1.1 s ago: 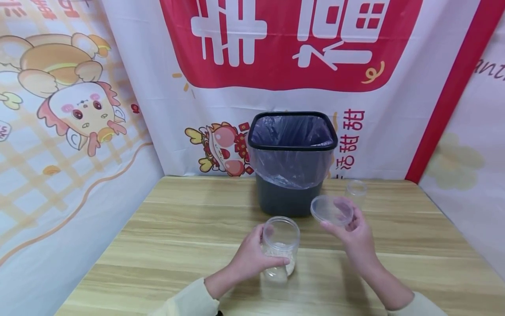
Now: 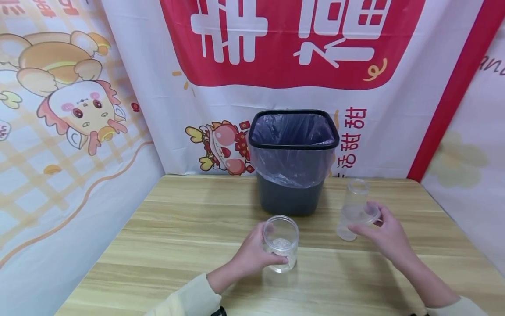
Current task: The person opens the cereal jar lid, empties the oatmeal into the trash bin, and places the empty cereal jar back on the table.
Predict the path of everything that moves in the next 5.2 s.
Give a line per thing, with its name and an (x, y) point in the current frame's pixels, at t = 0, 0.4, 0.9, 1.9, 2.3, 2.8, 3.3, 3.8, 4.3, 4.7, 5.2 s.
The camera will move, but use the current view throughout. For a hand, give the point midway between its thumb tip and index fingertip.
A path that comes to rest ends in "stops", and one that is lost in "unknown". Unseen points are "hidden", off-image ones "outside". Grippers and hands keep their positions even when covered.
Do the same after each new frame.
large clear round jar lid: (361, 214) (369, 219) (377, 218) (378, 227) (376, 227) (377, 229) stops
right hand: (355, 212) (360, 218) (369, 221) (371, 229) (370, 229) (369, 232) (369, 230) (363, 225) (336, 233) (324, 239) (319, 238)

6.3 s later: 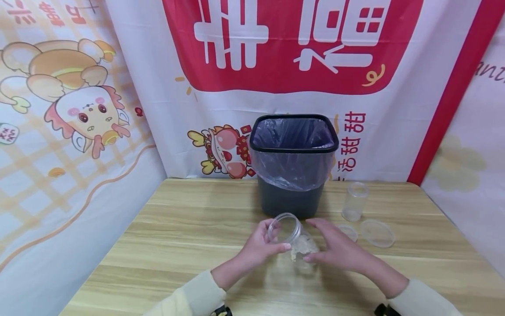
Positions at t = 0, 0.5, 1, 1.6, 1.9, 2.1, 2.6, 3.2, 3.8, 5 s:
large clear plastic cereal jar: (294, 238) (293, 237) (291, 237) (291, 237) (294, 237) (296, 237) (300, 235) (307, 231) (321, 223) (353, 163)
left hand: (280, 233) (279, 233) (279, 233) (277, 232) (270, 223) (267, 213) (262, 177) (266, 148) stops
right hand: (301, 238) (293, 239) (289, 240) (288, 241) (291, 241) (293, 241) (298, 239) (305, 235) (316, 226) (345, 165)

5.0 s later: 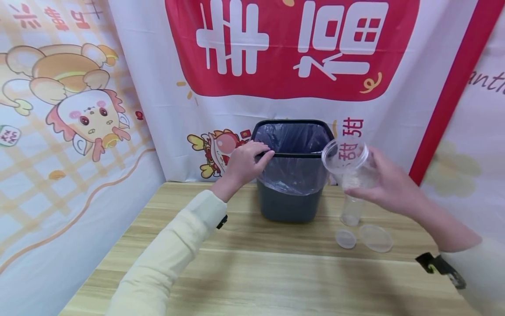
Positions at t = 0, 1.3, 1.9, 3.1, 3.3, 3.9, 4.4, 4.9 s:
large clear plastic cereal jar: (352, 167) (329, 107) (322, 115) (312, 129) (312, 127) (311, 124) (306, 125) (303, 127)
right hand: (344, 169) (326, 112) (318, 117) (313, 126) (313, 126) (310, 124) (305, 128) (299, 132)

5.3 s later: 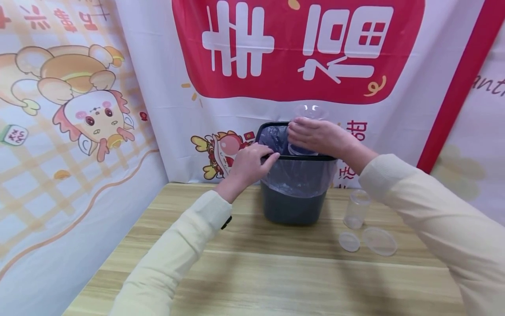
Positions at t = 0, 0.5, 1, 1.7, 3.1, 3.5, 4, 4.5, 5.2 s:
large clear plastic cereal jar: (307, 130) (311, 114) (313, 126) (310, 114) (305, 128) (312, 122) (324, 115) (331, 111) (346, 117)
right hand: (305, 135) (306, 118) (310, 125) (306, 121) (303, 128) (311, 124) (321, 115) (330, 112) (342, 120)

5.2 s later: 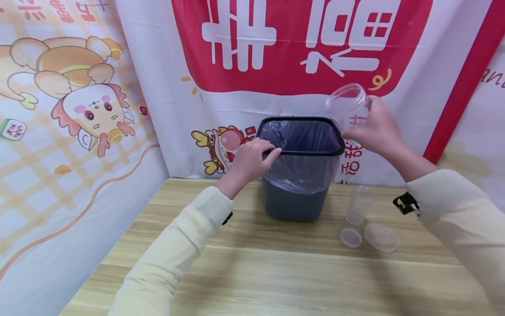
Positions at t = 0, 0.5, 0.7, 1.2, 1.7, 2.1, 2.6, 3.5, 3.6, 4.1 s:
large clear plastic cereal jar: (350, 111) (366, 127) (375, 134) (392, 155) (384, 182) (366, 210) (339, 222) (321, 240) (320, 240) hidden
right hand: (346, 115) (360, 128) (368, 135) (380, 155) (375, 182) (357, 203) (332, 224) (315, 242) (315, 243) unknown

